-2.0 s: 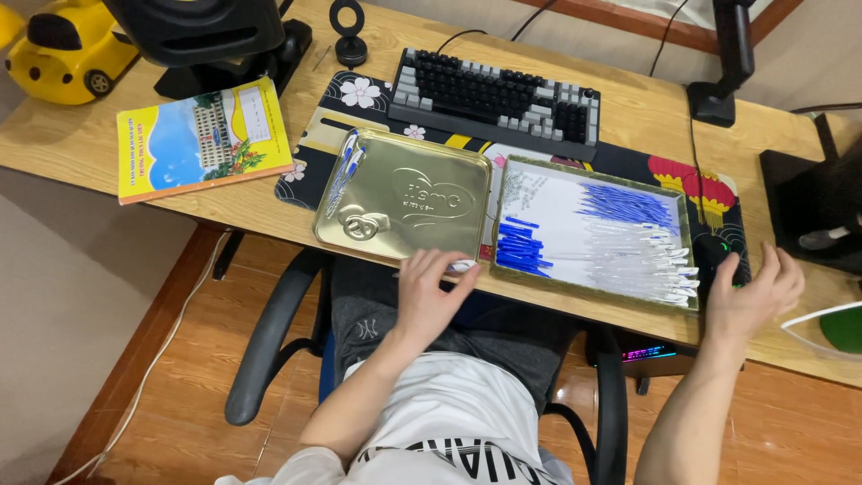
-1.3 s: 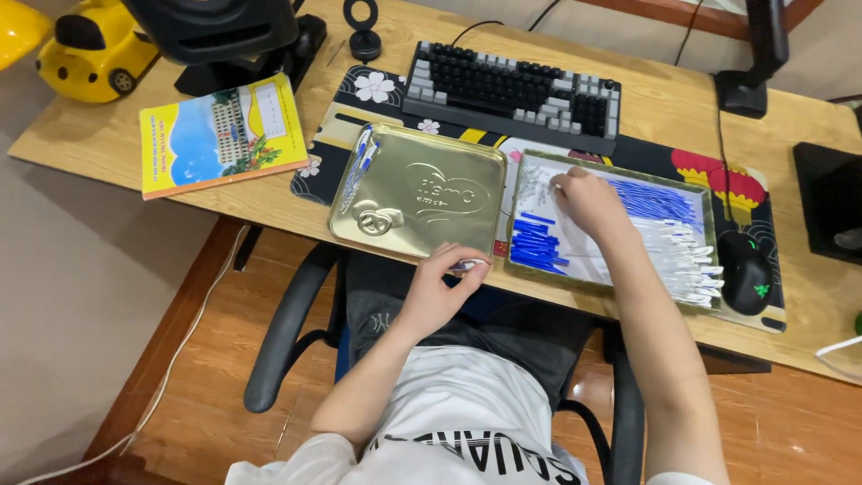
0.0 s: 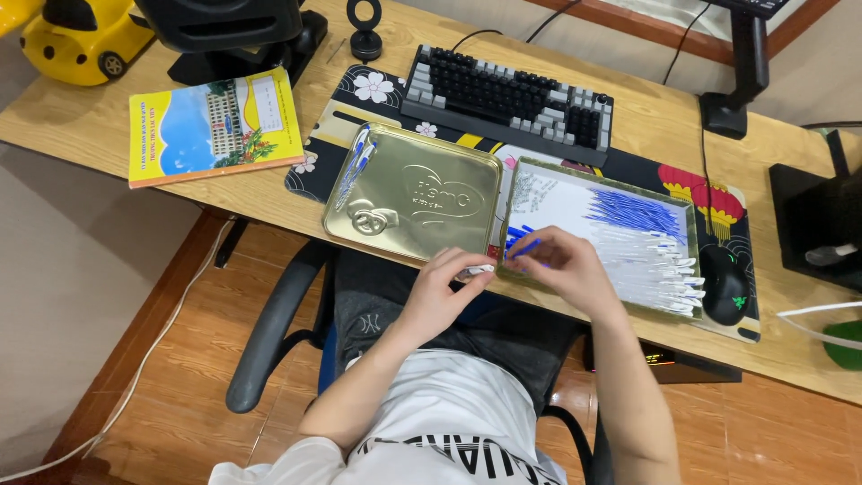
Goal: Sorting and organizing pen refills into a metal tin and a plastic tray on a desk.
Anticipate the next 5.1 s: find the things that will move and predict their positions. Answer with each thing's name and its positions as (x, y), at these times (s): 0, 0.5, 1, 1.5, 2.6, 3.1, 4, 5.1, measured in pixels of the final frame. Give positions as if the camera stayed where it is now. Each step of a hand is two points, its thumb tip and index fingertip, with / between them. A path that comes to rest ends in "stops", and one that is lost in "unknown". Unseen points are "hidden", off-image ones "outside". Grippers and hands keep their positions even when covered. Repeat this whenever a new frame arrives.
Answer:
clear pen barrel with white clip: (473, 271) (477, 279) (478, 280) (474, 283) (488, 314) (487, 307) (485, 296) (485, 284)
blue pen plunger: (525, 249) (517, 273) (516, 279) (516, 276) (532, 321) hidden hidden (495, 286)
left hand: (490, 273)/(495, 260) (493, 281)/(493, 270) (496, 284)/(498, 270) (495, 286)/(496, 274) (528, 323)/(528, 311) (510, 320)/(502, 325) (511, 307)/(489, 295) (501, 292)/(493, 281)
right hand: (516, 267)/(514, 249) (500, 281)/(506, 271) (523, 301)/(534, 246) (708, 283)/(740, 255) (540, 325)/(523, 272) (494, 314)/(504, 248) (658, 249)/(649, 233) (721, 281)/(748, 263)

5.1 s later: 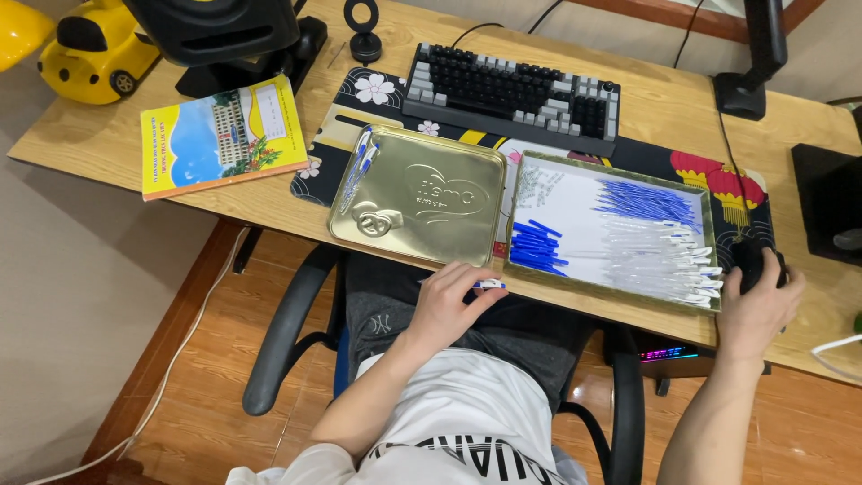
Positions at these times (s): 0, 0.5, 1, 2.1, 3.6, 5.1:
black computer mouse: (754, 265) (744, 264) (741, 264) (732, 262) (743, 272) (743, 272)
clear pen barrel with white clip: (482, 284) (479, 284) (481, 286) (465, 265) (370, 164) (370, 164)
blue pen plunger: (497, 284) (498, 284) (500, 287) (485, 261) hidden hidden
left hand: (502, 291)/(495, 280) (499, 288)/(492, 280) (501, 291)/(492, 284) (475, 269)/(474, 261) (489, 263)/(483, 261) (490, 274)/(489, 275)
right hand: (738, 271)/(766, 251) (735, 270)/(759, 250) (728, 271)/(753, 250) (722, 275)/(749, 244) (804, 264)/(797, 249) (647, 228)/(639, 202)

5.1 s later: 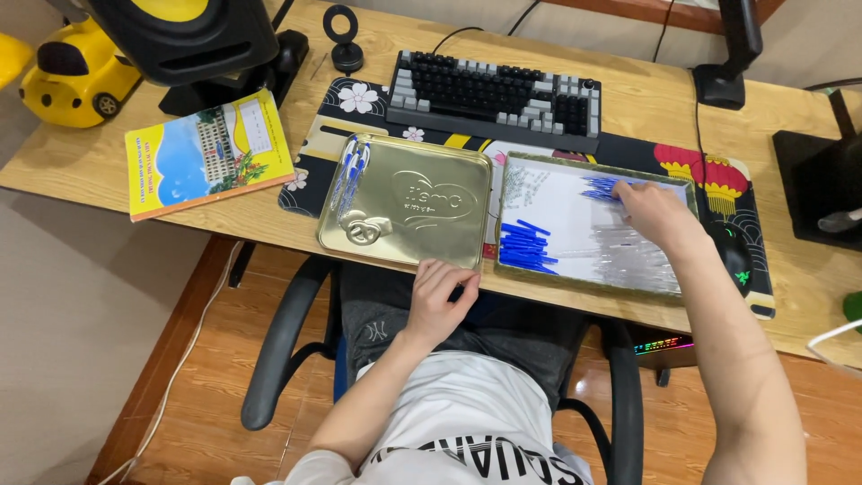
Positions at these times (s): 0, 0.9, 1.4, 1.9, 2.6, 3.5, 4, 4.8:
black computer mouse: (731, 259) (731, 259) (725, 250) (722, 243) (731, 245) (729, 244) (730, 245) (722, 257)
clear pen barrel with white clip: hidden hidden hidden hidden hidden hidden (534, 251) (502, 275)
left hand: (479, 276)/(478, 277) (485, 283)/(484, 289) (480, 281)/(477, 287) (483, 280)/(479, 287) (481, 278)/(480, 285) (550, 247)/(568, 254) (525, 293)/(535, 256) (499, 286)/(516, 285)
right hand: (634, 221)/(625, 196) (751, 249)/(771, 236) (714, 258)/(735, 235) (724, 263)/(715, 219) (719, 253)/(752, 230) (717, 253)/(750, 230) (717, 251)/(751, 234) (731, 224)/(715, 221)

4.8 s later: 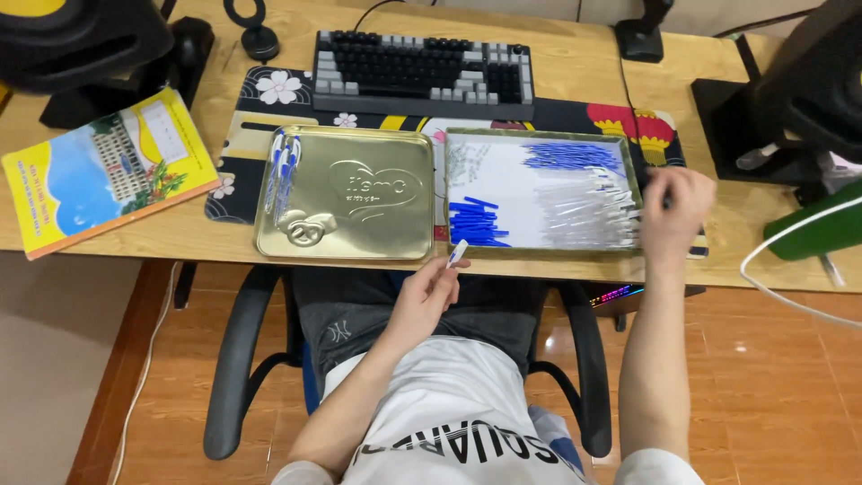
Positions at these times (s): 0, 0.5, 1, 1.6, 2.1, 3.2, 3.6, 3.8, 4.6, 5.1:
clear pen barrel with white clip: (454, 257) (455, 265) (442, 258) (438, 280) stops
left hand: (452, 269)/(469, 265) (448, 269)/(460, 264) (444, 271)/(449, 244) (456, 279)/(456, 264) (448, 278)/(447, 268) stops
right hand: (662, 175)/(648, 174) (497, 159)/(482, 140) (483, 163)/(476, 151) (466, 276)/(456, 271) (671, 181)/(674, 168) (657, 196)/(673, 177) (656, 197)/(674, 178) (653, 194)/(679, 167) (648, 189)/(661, 169) (647, 194)/(659, 173)

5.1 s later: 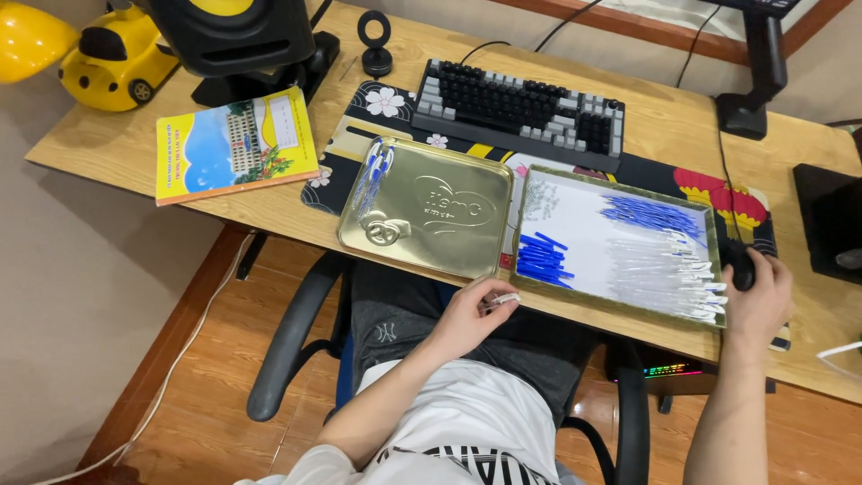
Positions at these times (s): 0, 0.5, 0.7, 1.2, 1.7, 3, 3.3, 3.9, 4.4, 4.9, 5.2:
black computer mouse: (738, 265) (733, 263) (738, 261) (767, 265) (772, 269) (741, 273) (745, 272) (752, 274) (749, 285) stops
clear pen barrel with white clip: (500, 300) (501, 305) (503, 305) (504, 302) (505, 301) hidden hidden (475, 258) (484, 281) (482, 279) (503, 261)
left hand: (514, 303)/(515, 296) (516, 309)/(520, 300) (516, 308)/(521, 298) (517, 302)/(527, 297) (517, 304)/(523, 300) (531, 354)/(528, 341) (539, 340)/(534, 327) (449, 233)/(443, 230) (460, 261)/(447, 258) (503, 281)/(504, 266) (523, 259)/(531, 252)
right hand: (731, 269)/(750, 250) (725, 266)/(739, 244) (724, 267)/(744, 243) (751, 270)/(774, 256) (755, 271)/(780, 261) (723, 278)/(751, 260) (728, 273)/(759, 254) (742, 265)/(765, 254) (760, 256)/(743, 252) (639, 226)/(641, 219) (644, 213)/(648, 210)

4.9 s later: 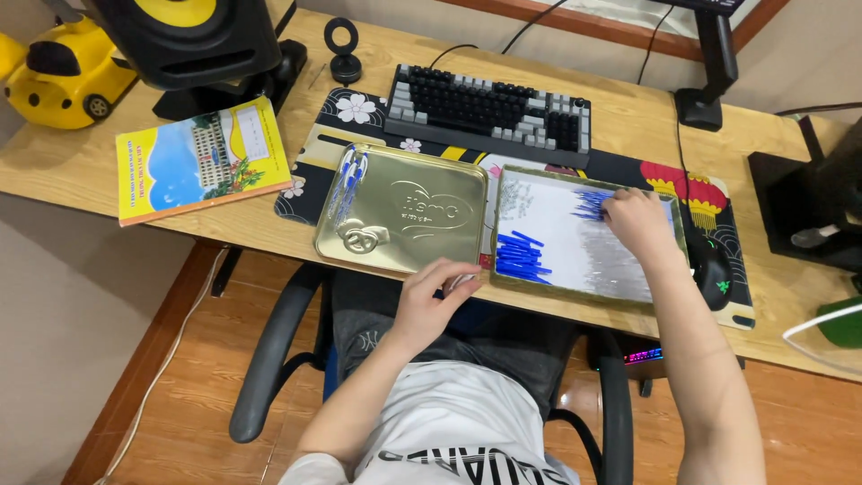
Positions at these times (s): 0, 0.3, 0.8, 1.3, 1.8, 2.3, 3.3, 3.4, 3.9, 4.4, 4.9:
clear pen barrel with white clip: (459, 282) (479, 262) (494, 276) (482, 280) (471, 285) (475, 284) (481, 278) (482, 280) (484, 283) (487, 286) hidden
left hand: (480, 282)/(480, 267) (498, 258)/(506, 251) (513, 274)/(518, 267) (520, 293)/(522, 286) (500, 279)/(502, 272) (498, 279)/(502, 272) (495, 279)/(499, 270) (496, 284)/(501, 271) (498, 286)/(504, 275) (497, 289)/(503, 280) (511, 295)/(512, 288)
right hand: (608, 219)/(610, 212) (612, 206)/(615, 203) (529, 282)/(515, 273) (534, 291)/(523, 283) (539, 208)/(536, 217) (526, 248)/(524, 242) (512, 284)/(505, 269) (509, 286)/(503, 276) (510, 288)/(505, 279) (506, 287)/(504, 280) (481, 312)/(489, 253)

